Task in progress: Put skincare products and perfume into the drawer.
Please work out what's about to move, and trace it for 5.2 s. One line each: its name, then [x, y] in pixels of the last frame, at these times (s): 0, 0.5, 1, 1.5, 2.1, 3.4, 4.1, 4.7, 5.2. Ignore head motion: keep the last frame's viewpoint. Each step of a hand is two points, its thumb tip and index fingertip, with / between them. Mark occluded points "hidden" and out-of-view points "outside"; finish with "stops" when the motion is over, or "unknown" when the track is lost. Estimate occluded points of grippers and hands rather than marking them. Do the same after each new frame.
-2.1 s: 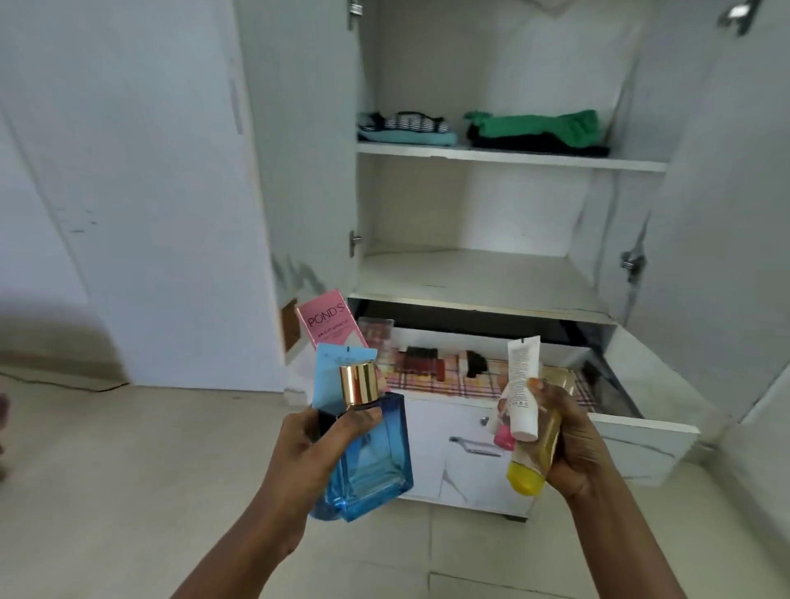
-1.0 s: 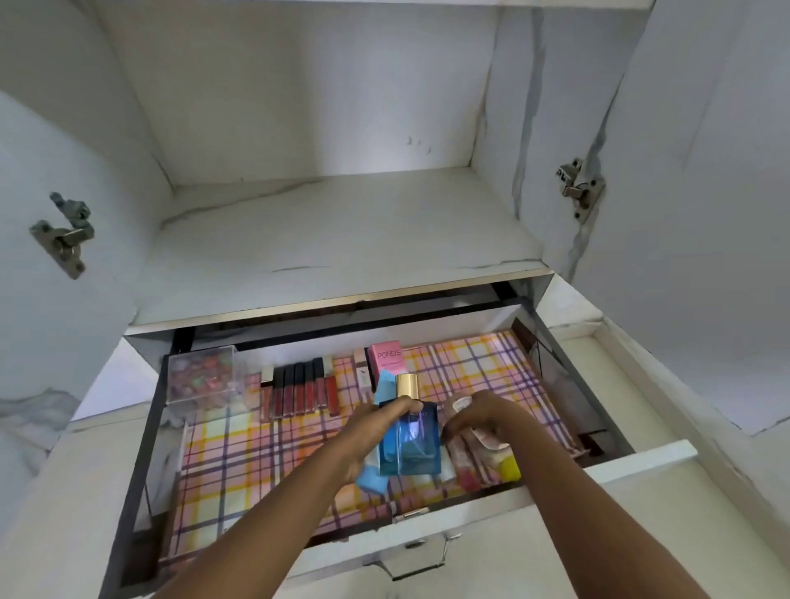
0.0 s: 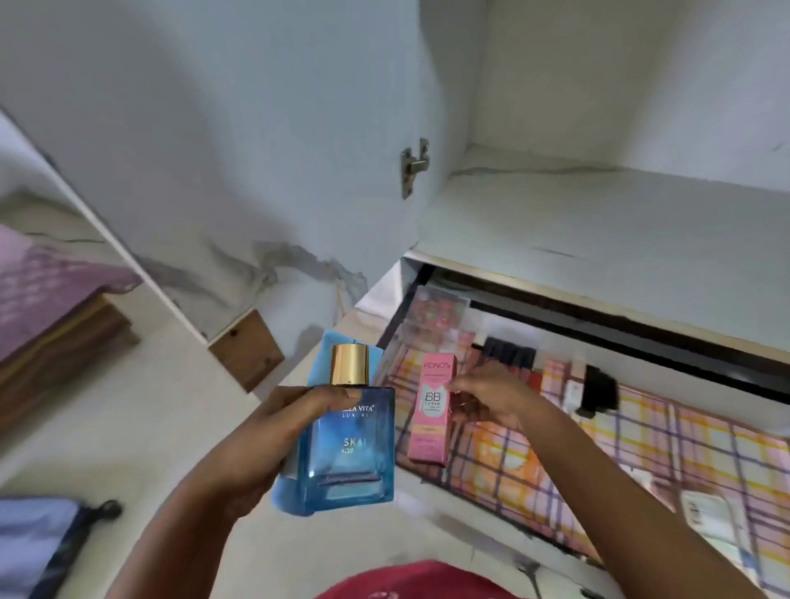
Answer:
pink Pond's BB cream box: [432, 406] [389, 390] [389, 392] [391, 394] stops
light blue tube: [309, 417] [248, 489] [271, 449] [378, 392] [440, 399] [429, 422] [440, 410] stops
blue perfume bottle with gold cap: [349, 438] [311, 496] [334, 462] [421, 391] [544, 397] [460, 423] [475, 409] [466, 416] [466, 416]
small white tube: [638, 479] [638, 479] [638, 479] [638, 479] [638, 479] [638, 479] [629, 483] [511, 442] [508, 440]
left hand: [353, 403]/[373, 402] [305, 466]/[323, 457] [325, 430]/[341, 423] [409, 329]/[439, 351] [466, 394]/[434, 358] [427, 408]/[425, 390] [493, 440]/[493, 423] [456, 438]/[457, 426] [480, 446]/[485, 437]
right hand: [444, 389]/[442, 394] [409, 381]/[409, 383] [392, 394]/[400, 397] [443, 407]/[435, 396] [554, 401]/[550, 414] [482, 439]/[486, 439] [575, 462]/[606, 449] [505, 434]/[513, 423] [528, 435]/[539, 426]

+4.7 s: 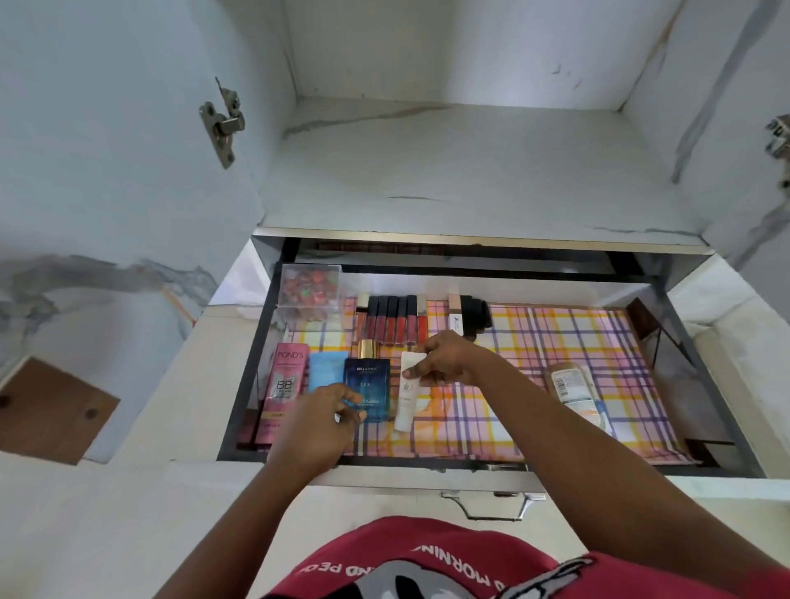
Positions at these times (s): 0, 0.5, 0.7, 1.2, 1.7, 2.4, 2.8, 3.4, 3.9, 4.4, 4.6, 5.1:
small pink-capped bottle: hidden hidden [546, 421] [466, 405] [438, 398] [441, 391] [448, 394] [432, 396] stops
yellow bottle with yellow cap: [574, 393] [574, 393] [574, 393] [574, 393] [574, 393] [574, 393] [574, 393] [574, 393] [567, 403] [494, 390] [487, 408] [469, 405]
slim white and blue tube: [601, 410] [601, 410] [601, 410] [601, 410] [601, 410] [601, 410] [601, 410] [601, 410] [601, 410] [601, 410] [601, 410] [561, 401]
left hand: [362, 404]/[360, 392] [386, 403]/[389, 392] [411, 407]/[412, 397] [407, 408]/[410, 397] [403, 406]/[407, 398] [403, 405]/[406, 396] [402, 406]/[406, 397] [410, 403]/[415, 396] [435, 411]/[440, 408] stops
right hand: [408, 381]/[413, 368] [428, 374]/[436, 362] [504, 390]/[523, 366] [462, 379]/[476, 377] [428, 409]/[453, 395] [461, 397]/[447, 377] [434, 403]/[444, 386] [446, 397]/[453, 396] [533, 387]/[556, 353] [472, 406]/[500, 371] [456, 425]/[487, 377] [533, 394]/[544, 370]

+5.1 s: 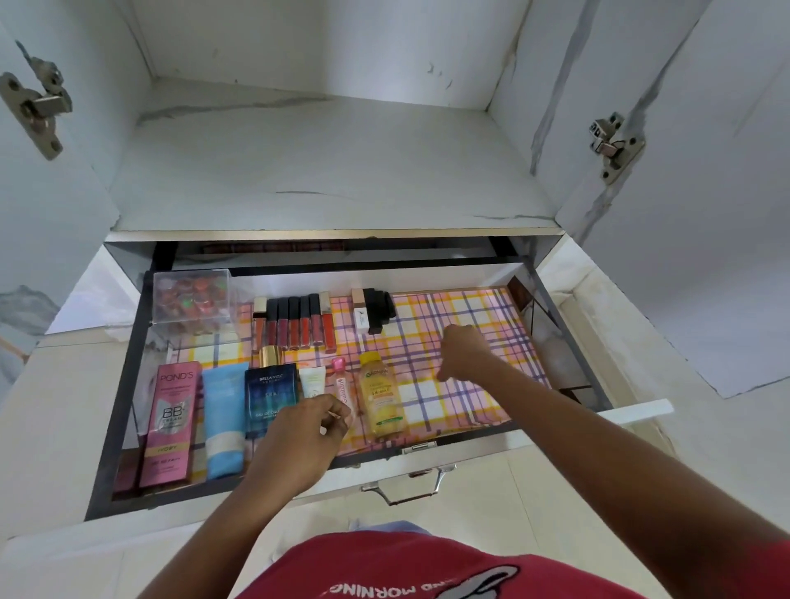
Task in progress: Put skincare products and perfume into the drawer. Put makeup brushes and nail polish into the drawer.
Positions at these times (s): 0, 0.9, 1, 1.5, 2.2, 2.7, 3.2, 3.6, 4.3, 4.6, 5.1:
slim white and blue tube: [459, 377] [414, 373] [409, 376] [404, 380] hidden hidden hidden hidden hidden hidden hidden
left hand: [346, 408]/[352, 402] [340, 411]/[346, 404] [339, 410]/[345, 403] [323, 397]/[336, 390] unknown
right hand: [438, 374]/[445, 350] [411, 374]/[414, 360] [407, 376]/[410, 362] [408, 343]/[409, 349] unknown

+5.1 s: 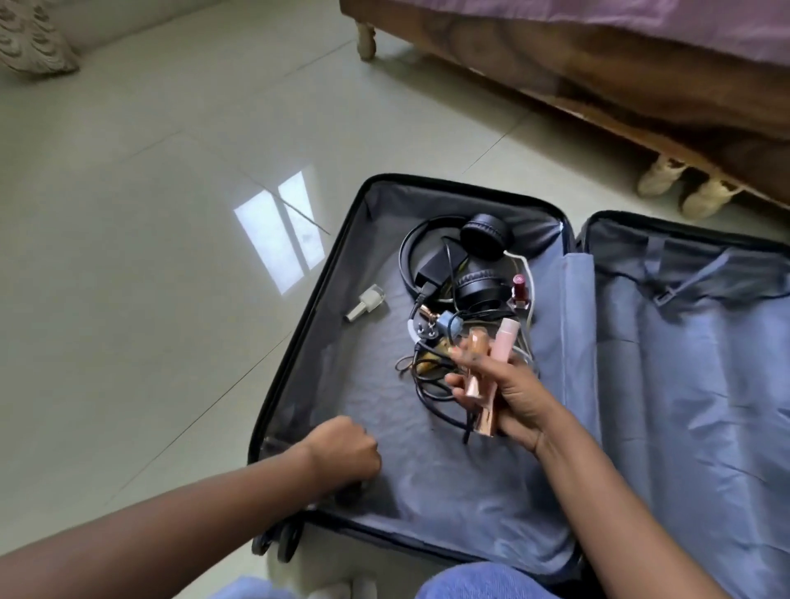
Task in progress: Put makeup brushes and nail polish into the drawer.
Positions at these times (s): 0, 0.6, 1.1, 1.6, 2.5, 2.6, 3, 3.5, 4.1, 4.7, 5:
pale pink tube: [502, 345] [454, 378] [423, 306] [457, 319] [611, 288] [570, 267] [520, 263] [545, 279] hidden hidden hidden
rose-gold brush with brown bristles: [476, 362] [453, 405] hidden hidden [575, 302] [548, 283] [538, 287] [524, 292] hidden hidden hidden
rose-gold brush with grey bristles: [486, 416] [489, 429] hidden hidden [559, 345] [557, 337] [601, 309] [762, 209] hidden hidden hidden
silver nail polish with black cap: [349, 488] [353, 344] [355, 338] [357, 331] hidden hidden hidden [400, 330] hidden hidden hidden
white nail polish: [367, 301] [367, 301] [378, 304] [378, 305] hidden hidden hidden [404, 310] outside hidden hidden
blue nail polish with rose-gold cap: [444, 322] [444, 322] hidden hidden [546, 305] [534, 303] [522, 306] [507, 311] hidden hidden hidden
red nail polish: [520, 291] [520, 291] [520, 291] [520, 291] [520, 291] [520, 291] [548, 258] [631, 158] hidden hidden hidden
small gold tube: [431, 359] [431, 359] [431, 359] [431, 359] [431, 359] [431, 359] [463, 366] [421, 318] hidden hidden hidden
black power cable with adapter: [447, 393] [439, 426] [441, 414] stops
left hand: [320, 502]/[329, 476] [378, 335]/[366, 327] [372, 307]/[374, 295] [397, 302]/[398, 301] [444, 332]/[470, 315] [456, 336]/[483, 317] [451, 358]/[466, 333] [431, 331]/[421, 295] unknown
right hand: [450, 361]/[458, 351] [458, 409]/[450, 384] [435, 316]/[443, 296] [460, 337]/[470, 327] [554, 281]/[575, 288] [523, 284]/[540, 286] [497, 290]/[510, 281] [507, 293]/[520, 293] unknown

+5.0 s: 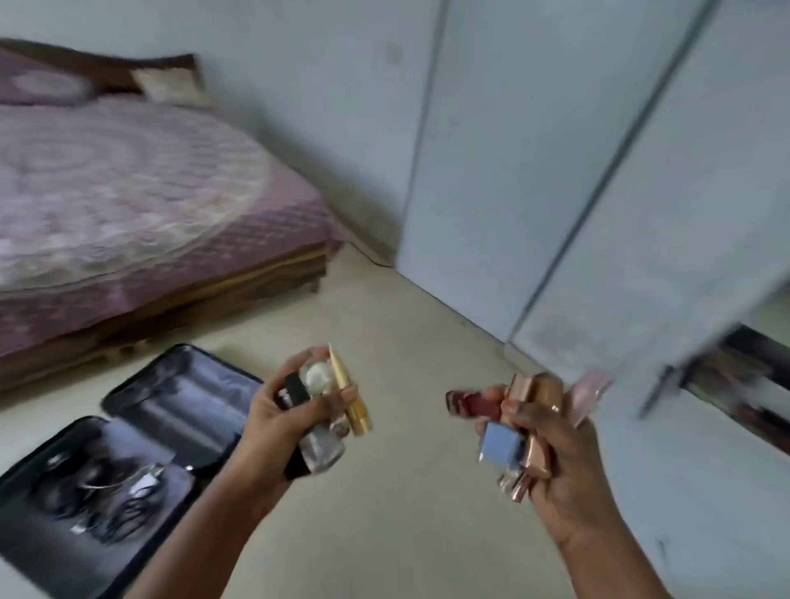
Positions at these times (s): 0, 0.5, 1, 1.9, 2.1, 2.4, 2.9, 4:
pale pink tube: [585, 398] outside outside outside stops
maroon cosmetic stick: [296, 462] outside outside outside outside outside outside hidden
rose-gold brush with brown bristles: [542, 422] outside outside outside stops
rose-gold brush with grey bristles: [517, 484] outside outside outside stops
silver nail polish with black cap: [312, 432] outside outside outside outside outside outside outside
white nail polish: [325, 389] outside outside outside outside outside outside outside
blue nail polish with rose-gold cap: [504, 437] outside outside outside stops
red nail polish: [470, 404] outside outside outside outside outside outside hidden
small gold tube: [348, 393] outside outside outside outside outside outside outside
left hand: [375, 427]/[357, 363] outside outside outside outside outside outside outside
right hand: [525, 427]/[544, 427] outside outside outside outside outside outside outside

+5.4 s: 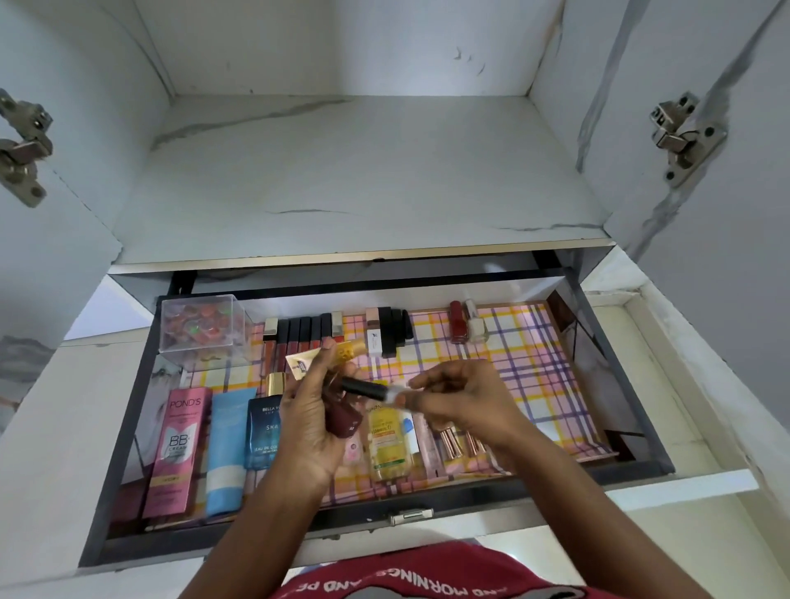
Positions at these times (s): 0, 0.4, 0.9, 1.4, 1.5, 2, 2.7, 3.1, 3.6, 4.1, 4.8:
pale pink tube: [427, 446] [427, 446] [427, 446] [427, 446] [427, 446] [430, 437] [428, 398] [426, 419] [430, 432] stops
maroon cosmetic stick: [339, 414] [365, 428] [344, 463] [340, 475] [345, 473] [341, 463] [330, 467] [329, 471] [343, 471] [355, 449] [381, 426]
rose-gold brush with brown bristles: [448, 441] [448, 441] [448, 441] [495, 424] [510, 419] [501, 401] [501, 401] [501, 401] [501, 401] [501, 401] hidden
rose-gold brush with grey bristles: [473, 441] [473, 441] [473, 441] [517, 437] [532, 435] [530, 430] [530, 430] [530, 430] [530, 430] [530, 430] hidden
silver nail polish with black cap: [380, 393] [511, 318] [497, 322] [497, 329] stops
small gold tube: [318, 358] [374, 359] [372, 389] [386, 411] [394, 410] [382, 403] [371, 400] [374, 406] [405, 403] [479, 357] hidden
left hand: [342, 348]/[349, 348] [379, 359]/[379, 359] [366, 388]/[369, 391] [381, 407]/[378, 409] [387, 407]/[384, 408] [375, 399]/[370, 404] [363, 398]/[359, 403] [364, 403]/[360, 407] [391, 409]/[388, 413] [368, 400]/[375, 402] [373, 403]/[377, 391]
right hand: [410, 399]/[424, 396] [508, 321]/[524, 328] [478, 339]/[494, 345] [479, 399]/[474, 377] [475, 402]/[470, 367] [425, 443]/[417, 400] [434, 420]/[443, 412] [428, 449]/[439, 435] [437, 398]/[423, 384] [487, 373]/[495, 368] [422, 420]/[423, 408]

